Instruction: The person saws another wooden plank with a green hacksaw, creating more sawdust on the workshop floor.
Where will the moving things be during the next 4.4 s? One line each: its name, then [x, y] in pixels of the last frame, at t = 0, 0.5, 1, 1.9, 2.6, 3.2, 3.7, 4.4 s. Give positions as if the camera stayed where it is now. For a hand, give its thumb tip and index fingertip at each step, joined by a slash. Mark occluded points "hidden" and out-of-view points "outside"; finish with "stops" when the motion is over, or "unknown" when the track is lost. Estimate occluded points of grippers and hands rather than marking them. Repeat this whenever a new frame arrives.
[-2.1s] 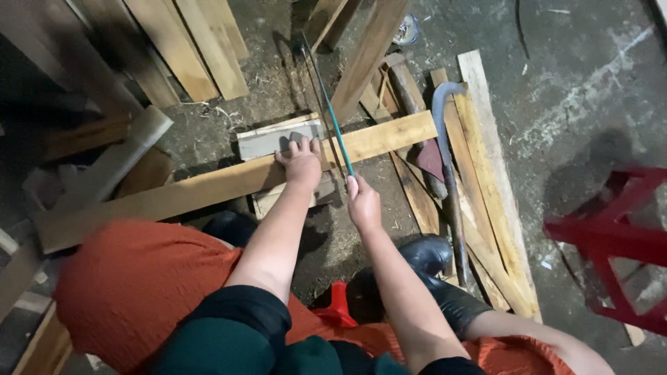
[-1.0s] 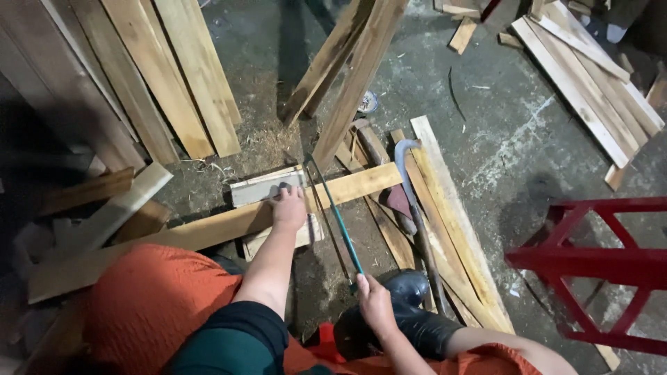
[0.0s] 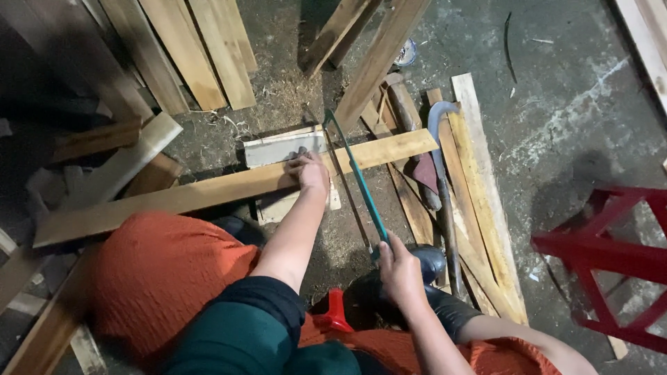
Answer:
green hacksaw: [356, 179] [360, 180] [355, 182] [354, 182] [352, 181] [369, 170] [357, 163] [323, 145]
long light wooden plank: [240, 184] [241, 191] [238, 189] [238, 187] [240, 189] [272, 166] [265, 169] [233, 182]
left hand: [297, 179]/[314, 152] [296, 182]/[313, 159] [296, 183]/[312, 154] [298, 178]/[312, 151] [309, 168]/[302, 162] [308, 157]/[301, 143] [302, 161]/[300, 140] [297, 160]/[290, 144]
right hand: [383, 245]/[382, 232] [385, 252]/[388, 237] [381, 254]/[385, 240] [380, 256]/[385, 241] [378, 254]/[377, 223] [384, 248]/[382, 218] [373, 243]/[372, 209] [346, 206]/[342, 175]

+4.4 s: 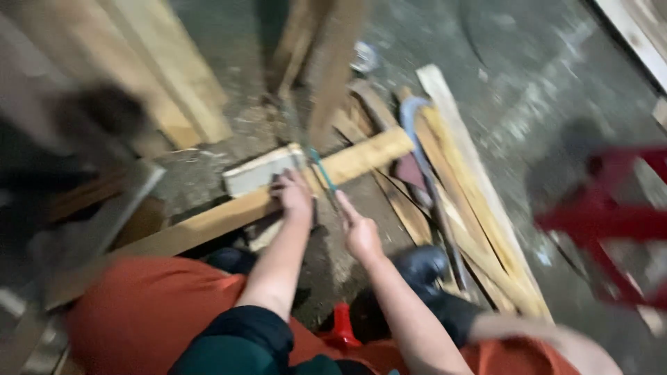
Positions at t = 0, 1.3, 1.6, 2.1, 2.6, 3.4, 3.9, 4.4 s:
green hacksaw: [317, 165] [321, 177] [327, 184] [350, 194] [351, 199] [351, 195] [349, 190] [351, 185]
long light wooden plank: [238, 211] [255, 209] [239, 212] [231, 206] stops
left hand: [297, 180]/[288, 166] [297, 183]/[292, 164] [310, 180]/[305, 165] [291, 191]/[306, 165] [294, 194]/[307, 163] [291, 194]/[309, 166] [295, 178]/[302, 162] [305, 175]/[307, 165]
right hand: [348, 221]/[340, 191] [349, 239]/[354, 209] [355, 242]/[358, 219] [392, 266]/[386, 250] [394, 273]/[389, 255] [395, 267]/[391, 250] [388, 256]/[383, 239] [393, 251]/[390, 236]

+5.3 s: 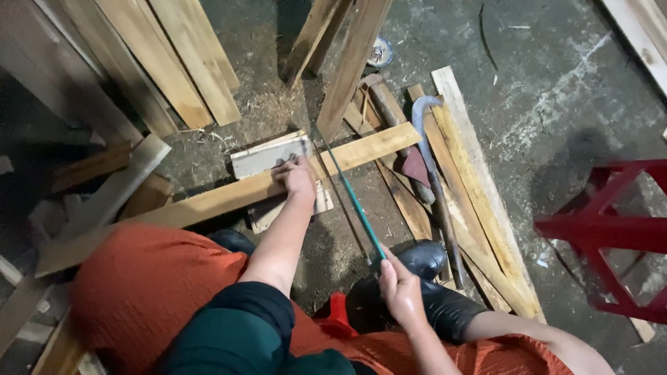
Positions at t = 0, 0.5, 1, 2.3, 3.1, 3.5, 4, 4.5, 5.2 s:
green hacksaw: [347, 193] [339, 200] [346, 208] [323, 174] [331, 177] [322, 165] [322, 171] [328, 178] [312, 158]
long light wooden plank: [236, 196] [227, 202] [223, 201] [229, 209] [222, 191] [228, 188] [215, 192] [225, 200] [230, 196]
left hand: [294, 181]/[298, 160] [302, 181]/[301, 170] [297, 183]/[301, 170] [304, 179]/[300, 171] [300, 171]/[305, 162] [294, 172]/[291, 146] [284, 184]/[288, 153] [284, 196]/[301, 163] [311, 174]/[303, 170]
right hand: [385, 263]/[379, 246] [372, 263]/[371, 244] [381, 284]/[377, 263] [346, 220]/[343, 207] [355, 248]/[355, 230] [356, 241]/[355, 223] [356, 242]/[355, 227] [362, 247]/[361, 233] [338, 220]/[337, 202]

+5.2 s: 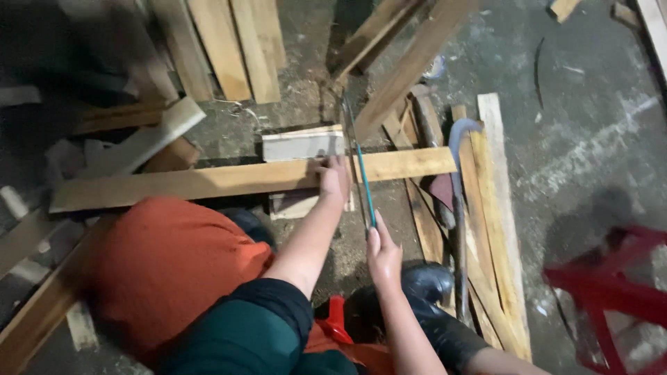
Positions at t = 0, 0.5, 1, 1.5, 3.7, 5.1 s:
green hacksaw: [360, 161] [361, 180] [377, 208] [362, 188] [366, 184] [387, 192]
long light wooden plank: [258, 178] [281, 176] [283, 179] [276, 186] [285, 184] [265, 185]
left hand: [344, 173]/[335, 168] [335, 174]/[337, 161] [333, 183]/[341, 169] [324, 189]/[334, 173] [336, 195]/[350, 176] [342, 180]/[342, 167]
right hand: [374, 230]/[375, 211] [384, 242]/[386, 227] [389, 247]/[392, 231] [380, 253]/[383, 236] [382, 243]/[384, 230] [417, 269]/[413, 251]

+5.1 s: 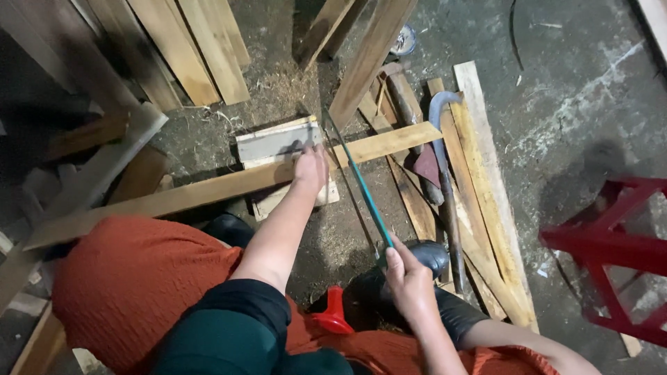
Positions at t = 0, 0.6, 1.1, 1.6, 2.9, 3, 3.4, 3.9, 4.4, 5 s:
green hacksaw: [355, 177] [368, 190] [367, 192] [365, 194] [365, 170] [365, 173] [358, 152] [353, 142] stops
long light wooden plank: [240, 184] [261, 182] [278, 179] [267, 181] [250, 183] [247, 182] [248, 179] [245, 176] [242, 174] [255, 174]
left hand: [318, 170]/[317, 157] [324, 164]/[323, 153] [330, 169]/[323, 164] [334, 167]/[328, 158] [332, 172]/[329, 164] [332, 171]/[329, 163] [331, 166]/[328, 159] [331, 159]/[327, 149] [332, 164]/[329, 153] [335, 164]/[332, 155]

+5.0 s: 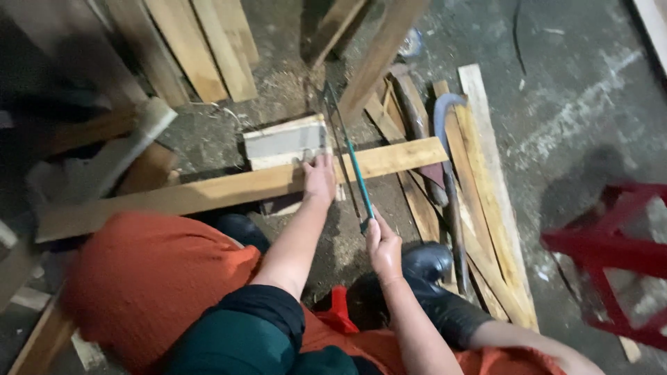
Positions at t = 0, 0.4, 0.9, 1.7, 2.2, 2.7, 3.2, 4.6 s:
green hacksaw: [350, 154] [358, 172] [351, 140] [348, 142] [357, 137] [341, 136] [364, 181] [361, 182]
long light wooden plank: [248, 186] [246, 183] [250, 181] [263, 202] [264, 197] [251, 190] [245, 186] [246, 179]
left hand: [330, 177]/[327, 167] [328, 170]/[323, 159] [330, 167]/[326, 160] [324, 186]/[323, 177] [330, 200]/[332, 165] [322, 195]/[323, 166] [324, 180]/[322, 158] [318, 164]/[319, 165]
right hand: [372, 223]/[371, 208] [376, 250]/[373, 233] [370, 215]/[369, 201] [369, 210]/[367, 195] [372, 207]/[369, 196] [367, 226]/[367, 208] [385, 263]/[386, 248] [386, 261]/[384, 242]

